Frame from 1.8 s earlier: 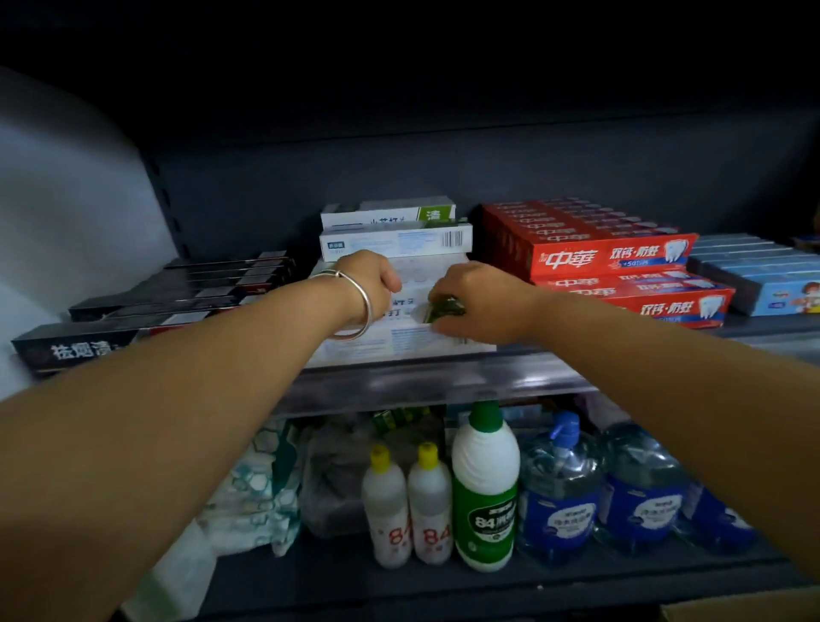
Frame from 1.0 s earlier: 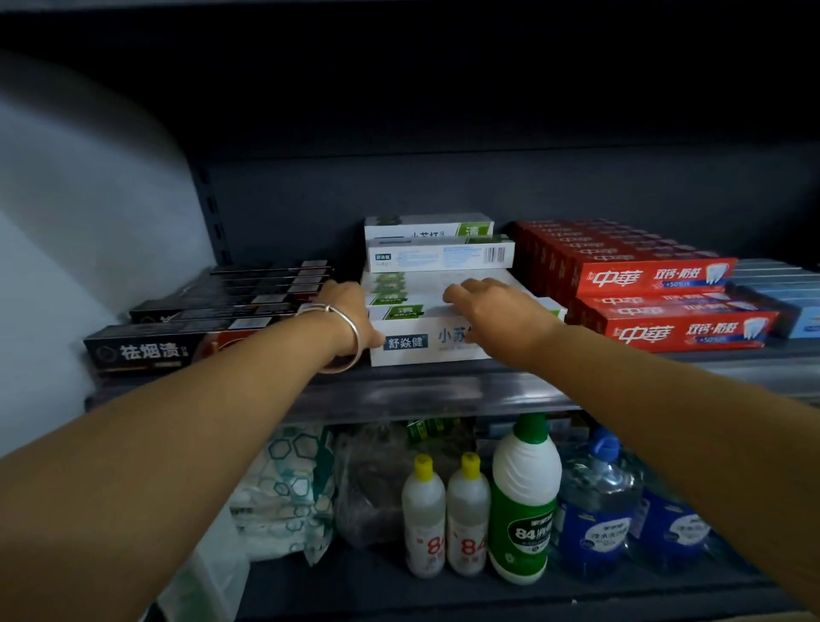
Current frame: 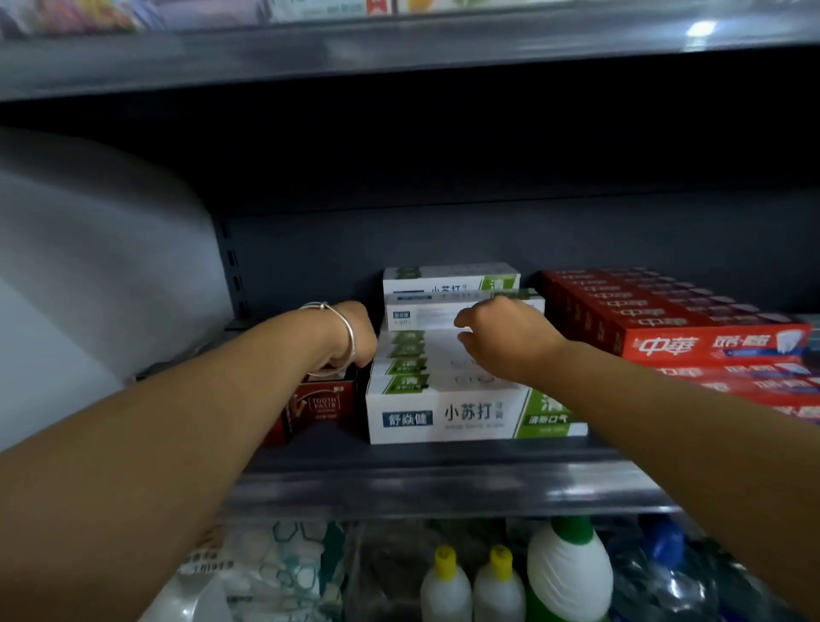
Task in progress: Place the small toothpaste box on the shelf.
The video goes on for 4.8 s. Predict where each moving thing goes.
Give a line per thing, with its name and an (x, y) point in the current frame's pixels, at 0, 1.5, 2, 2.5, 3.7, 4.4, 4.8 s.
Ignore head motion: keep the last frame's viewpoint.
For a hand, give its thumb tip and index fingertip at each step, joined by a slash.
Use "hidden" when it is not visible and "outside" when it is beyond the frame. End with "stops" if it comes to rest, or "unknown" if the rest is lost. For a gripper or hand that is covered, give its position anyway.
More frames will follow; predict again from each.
white and green toothpaste box: (461, 310) (453, 295) (454, 299) (454, 297) (443, 299) stops
left hand: (364, 350)/(368, 339) (391, 308)/(385, 301) (392, 307)/(385, 302) (373, 308)/(373, 307) (148, 368)/(174, 358) (142, 378)/(163, 374) (144, 376)/(162, 374)
right hand: (458, 326)/(456, 318) (451, 293)/(429, 274) (451, 307)/(428, 274) (446, 297)/(423, 269) (273, 370)/(232, 339) (277, 371)/(262, 370) (248, 375)/(231, 382)

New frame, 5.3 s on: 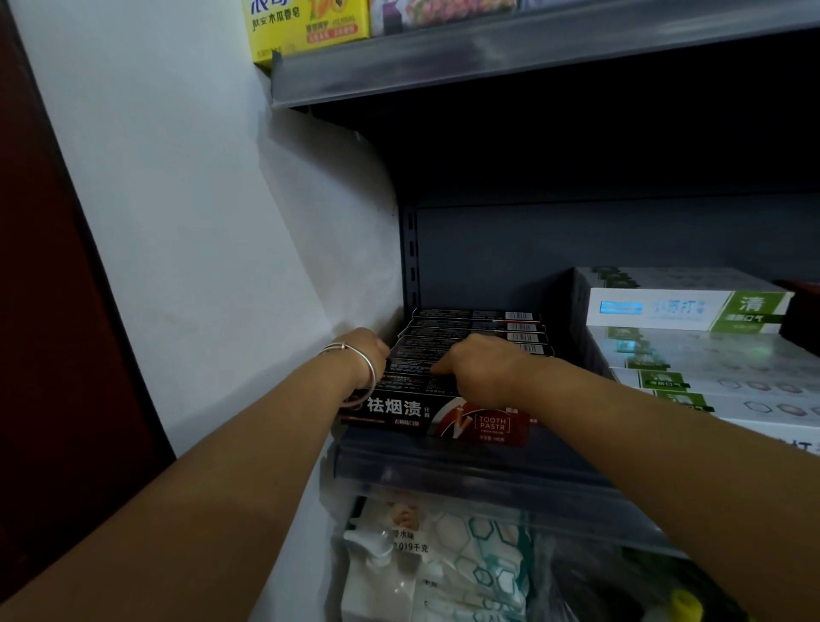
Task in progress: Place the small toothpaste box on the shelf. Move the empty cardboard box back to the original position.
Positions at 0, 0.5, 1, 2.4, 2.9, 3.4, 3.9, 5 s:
black and red toothpaste box: (433, 413) (438, 412) (462, 409) hidden hidden hidden hidden hidden
left hand: (361, 361)/(384, 357) (360, 369)/(377, 361) (369, 379)/(374, 368) outside outside unknown
right hand: (462, 372)/(435, 374) (461, 392)/(429, 386) (473, 413)/(450, 392) outside outside outside unknown

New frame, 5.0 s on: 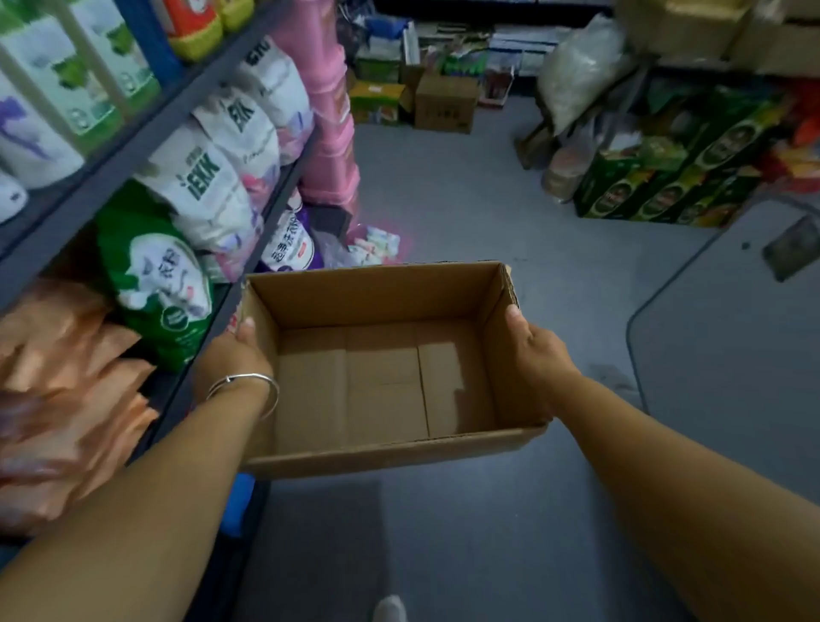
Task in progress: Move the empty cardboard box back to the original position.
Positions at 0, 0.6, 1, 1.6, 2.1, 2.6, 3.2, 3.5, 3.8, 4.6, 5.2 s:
long empty cardboard box: (387, 369) (487, 76) outside outside outside (390, 16) (388, 55) (388, 60) (389, 52) outside hidden
left hand: (240, 313)/(231, 340) (395, 56)/(379, 85) outside/(383, 10) outside outside (362, 17)/(357, 23) (365, 56)/(359, 64) (366, 62)/(357, 69) (373, 61)/(363, 55) outside outside
right hand: (514, 305)/(510, 333) (557, 56)/(550, 91) outside/(513, 19) outside outside (418, 22)/(418, 33) (413, 60)/(415, 69) (414, 63)/(414, 74) (408, 57)/(413, 61) outside outside

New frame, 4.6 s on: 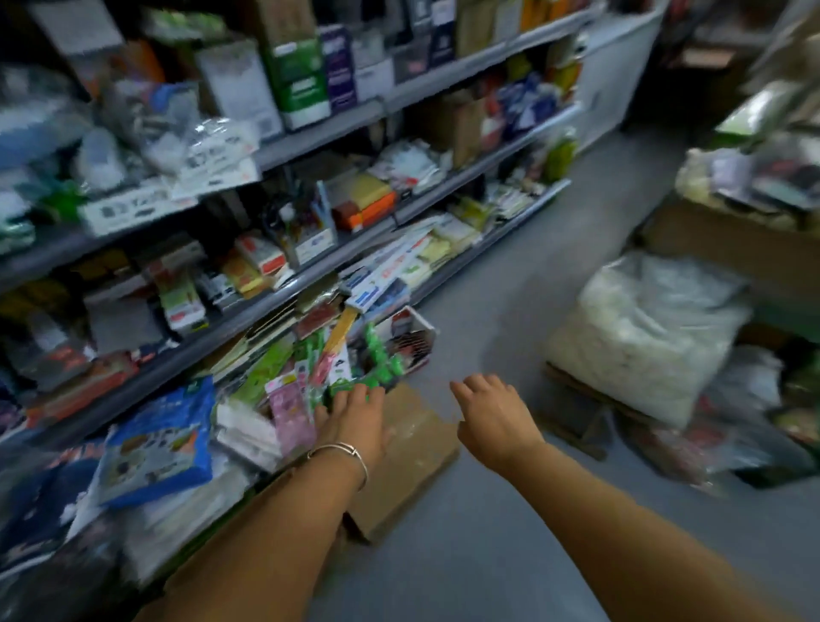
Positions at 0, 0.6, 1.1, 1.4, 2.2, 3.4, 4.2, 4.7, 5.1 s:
left hand: (393, 419)/(382, 384) outside unknown
right hand: (461, 406)/(449, 372) outside unknown

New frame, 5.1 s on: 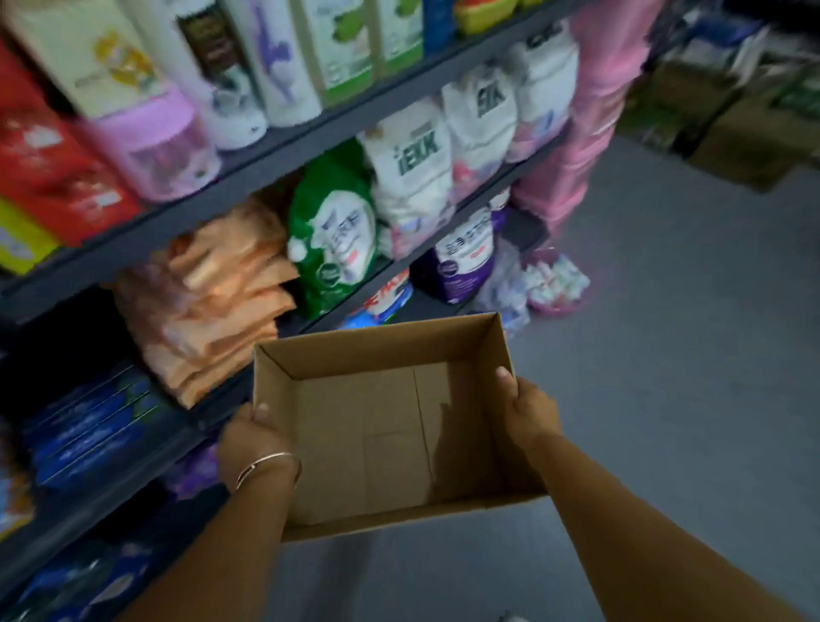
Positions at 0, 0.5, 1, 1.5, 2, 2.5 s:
empty brown cardboard box: (395, 427) (699, 183) outside outside outside outside
left hand: (272, 392)/(271, 400) (588, 126)/(573, 142) outside/(766, 11) outside outside (790, 18)/(783, 25)
right hand: (520, 353)/(515, 378) outside outside outside outside outside

